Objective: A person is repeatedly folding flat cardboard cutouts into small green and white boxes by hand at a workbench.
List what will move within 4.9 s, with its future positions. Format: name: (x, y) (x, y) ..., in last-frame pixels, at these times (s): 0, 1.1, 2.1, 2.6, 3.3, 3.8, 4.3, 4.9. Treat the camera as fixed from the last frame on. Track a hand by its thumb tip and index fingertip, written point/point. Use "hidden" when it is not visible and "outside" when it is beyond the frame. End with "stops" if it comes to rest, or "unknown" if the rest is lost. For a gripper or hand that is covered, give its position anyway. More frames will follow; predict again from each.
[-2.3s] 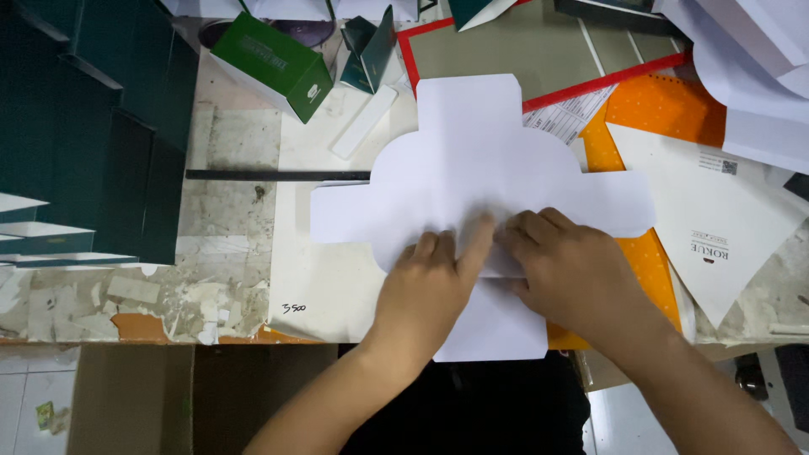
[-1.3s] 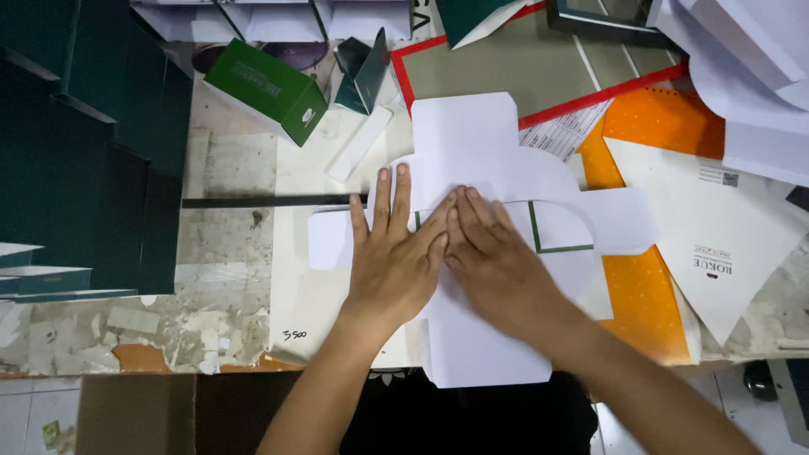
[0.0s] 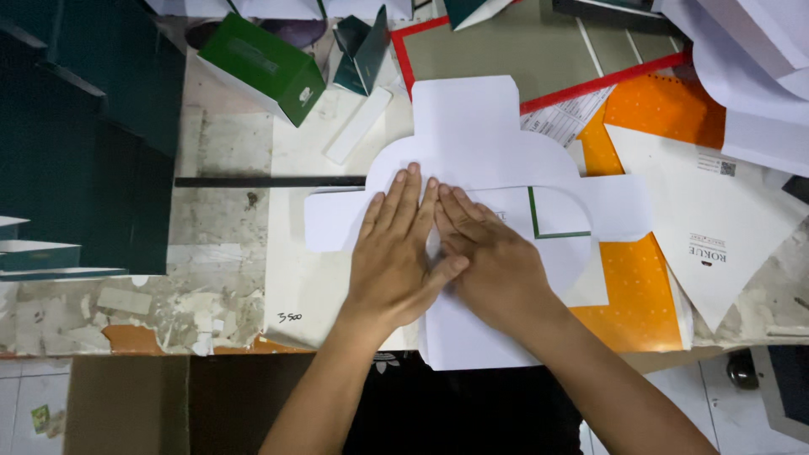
white and green cardboard box cutout: (474, 190) (468, 186) (479, 199) (465, 219) (469, 208) (476, 205) stops
left hand: (471, 259)/(432, 185) (417, 235)/(397, 176) (478, 330)/(480, 329) (453, 334)/(484, 325) (458, 320)/(454, 271) (452, 306)/(477, 296) (457, 289)/(463, 275) (460, 296)/(469, 281)
right hand: (448, 250)/(437, 206) (485, 231)/(492, 177) (526, 306)/(503, 299) (529, 331)/(520, 325) (504, 319)/(518, 304) (552, 276)/(584, 227) (502, 319)/(491, 291) (502, 316)/(484, 281)

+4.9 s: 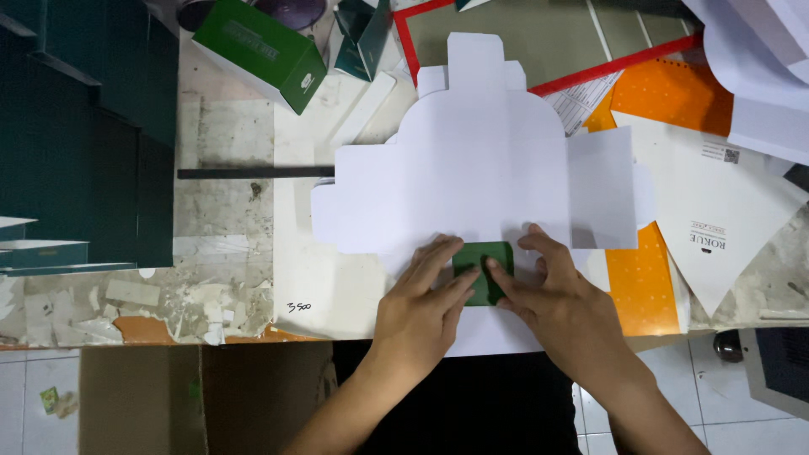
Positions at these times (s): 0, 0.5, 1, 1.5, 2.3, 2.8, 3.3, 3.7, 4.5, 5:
white and green cardboard box cutout: (480, 190) (480, 190) (482, 190) (483, 190) (481, 172) (478, 173) (480, 172) (479, 173) (481, 172) (466, 179)
left hand: (468, 284)/(477, 270) (492, 321)/(476, 268) (469, 277)/(476, 270) (464, 263)/(498, 231) (452, 225)/(456, 178) (464, 223)/(449, 171) (507, 272)/(468, 195) (506, 269)/(470, 197) (483, 227)/(491, 190) (292, 246)/(257, 217)
right hand: (507, 302)/(490, 268) (491, 305)/(496, 259) (509, 286)/(503, 257) (508, 285)/(507, 247) (500, 232)/(515, 209) (507, 238)/(507, 194) (510, 241)/(508, 196) (506, 256)/(503, 210) (508, 241)/(506, 210) (547, 244)/(531, 251)

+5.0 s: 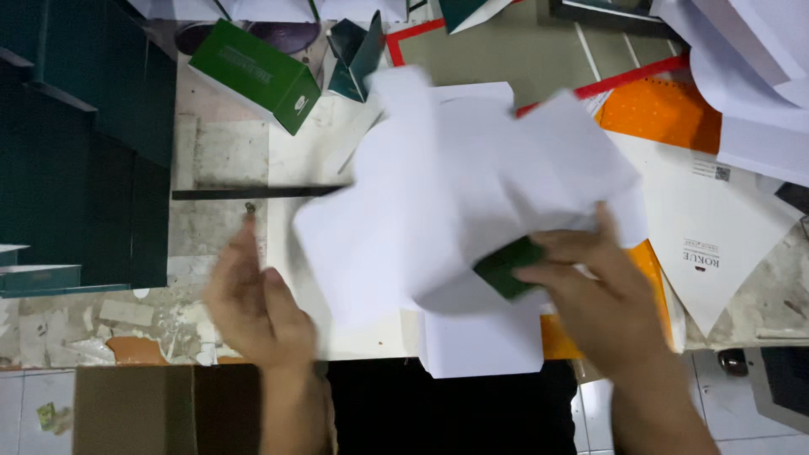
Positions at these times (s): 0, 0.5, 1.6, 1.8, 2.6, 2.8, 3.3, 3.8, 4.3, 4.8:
white and green cardboard box cutout: (458, 202) (464, 216) (473, 208) (471, 206) (477, 209) (479, 209) (481, 198) (481, 189) stops
left hand: (283, 269)/(248, 242) (439, 300)/(445, 298) (437, 280)/(465, 262) (464, 297)/(466, 259) (445, 279)/(467, 243) (448, 261)/(474, 244) (438, 247)/(473, 199) (436, 217)/(457, 172) (472, 224)/(450, 161) (508, 244)/(489, 180)
right hand: (538, 267)/(521, 274) (534, 310)/(537, 268) (510, 266)/(496, 252) (536, 251)/(528, 223) (497, 287)/(508, 243) (500, 287)/(508, 244) (519, 233)/(510, 227) (487, 225)/(487, 184) (516, 231)/(507, 193) (520, 233)/(505, 194)

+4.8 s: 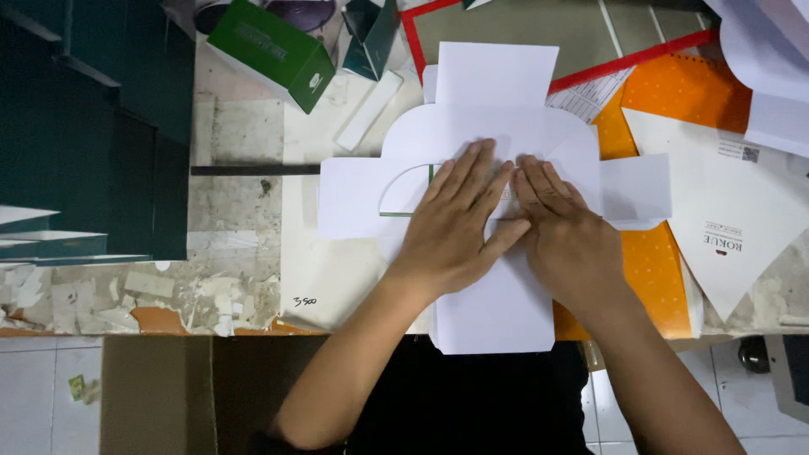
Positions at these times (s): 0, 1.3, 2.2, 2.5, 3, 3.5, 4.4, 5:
white and green cardboard box cutout: (493, 167) (484, 183) (491, 173) (491, 173) (490, 172) (490, 162) stops
left hand: (520, 224)/(502, 160) (463, 290)/(466, 295) (477, 272)/(480, 238) (478, 272)/(488, 263) (468, 265)/(494, 225) (458, 232)/(489, 170) (473, 208)/(475, 163) (489, 217)/(495, 175)
right hand: (533, 215)/(518, 174) (523, 294)/(513, 252) (505, 284)/(558, 224) (513, 284)/(528, 239) (508, 281)/(518, 227) (523, 235)/(526, 172) (510, 229)/(510, 188) (513, 231)/(510, 190)

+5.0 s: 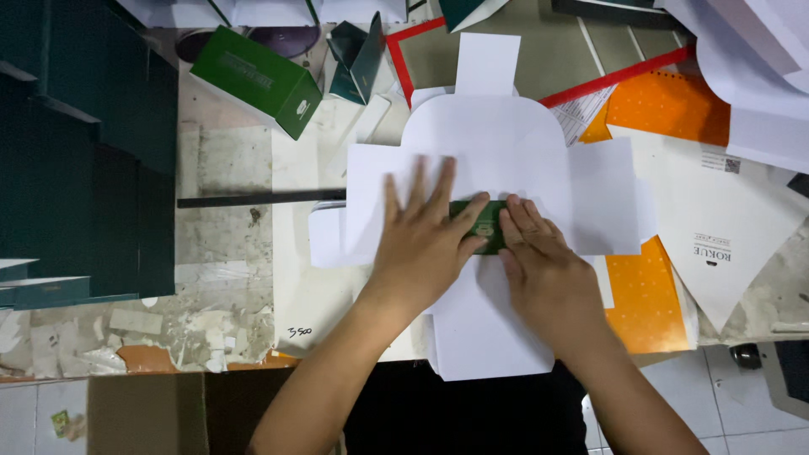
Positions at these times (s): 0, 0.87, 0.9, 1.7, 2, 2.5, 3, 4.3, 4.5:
white and green cardboard box cutout: (485, 177) (488, 252) (484, 268) (482, 280) (482, 295) (481, 298) (481, 297) (482, 311) (482, 314)
left hand: (482, 236)/(487, 193) (254, 238)/(286, 223) (295, 246)/(316, 222) (407, 299)/(426, 225) (424, 282)/(423, 205) (424, 291)/(425, 226) (427, 285)/(425, 225) (438, 258)/(451, 235) (438, 272)/(448, 242)
right hand: (507, 248)/(502, 208) (603, 310)/(616, 274) (599, 313)/(617, 276) (563, 295)/(580, 257) (550, 272)/(561, 217) (544, 249)/(548, 232) (540, 319)/(543, 226) (541, 279)/(540, 251) (543, 265)/(527, 217)

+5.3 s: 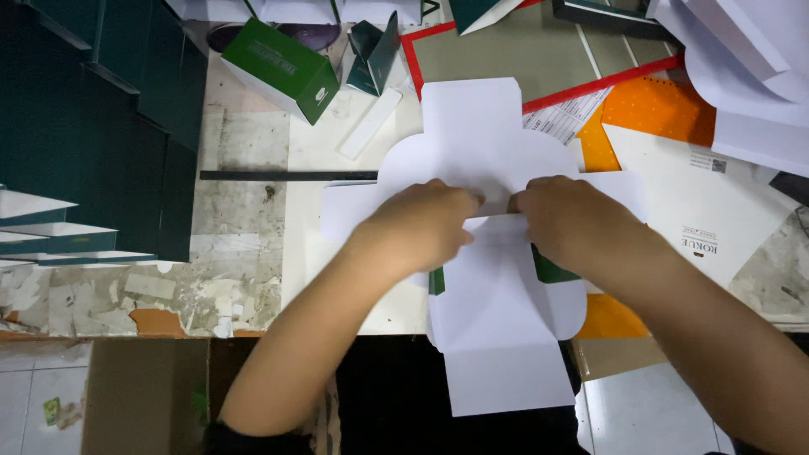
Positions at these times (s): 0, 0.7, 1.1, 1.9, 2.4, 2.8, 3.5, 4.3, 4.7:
white and green cardboard box cutout: (493, 291) (488, 290) (491, 292) (489, 290) (484, 291) (483, 292) (469, 186) (487, 249) (491, 251)
left hand: (457, 233)/(463, 219) (442, 227)/(456, 225) (446, 226)/(460, 237) (457, 217)/(463, 228) (448, 214)/(455, 226) (441, 220)/(457, 229) (413, 225)/(370, 207) (424, 238)/(438, 224) (439, 226)/(440, 220)
right hand: (535, 234)/(526, 209) (536, 228)/(529, 220) (544, 226)/(542, 236) (543, 221)/(546, 228) (517, 221)/(520, 221) (535, 224)/(532, 236) (563, 282)/(602, 226) (549, 249)/(553, 231) (545, 235)/(548, 224)

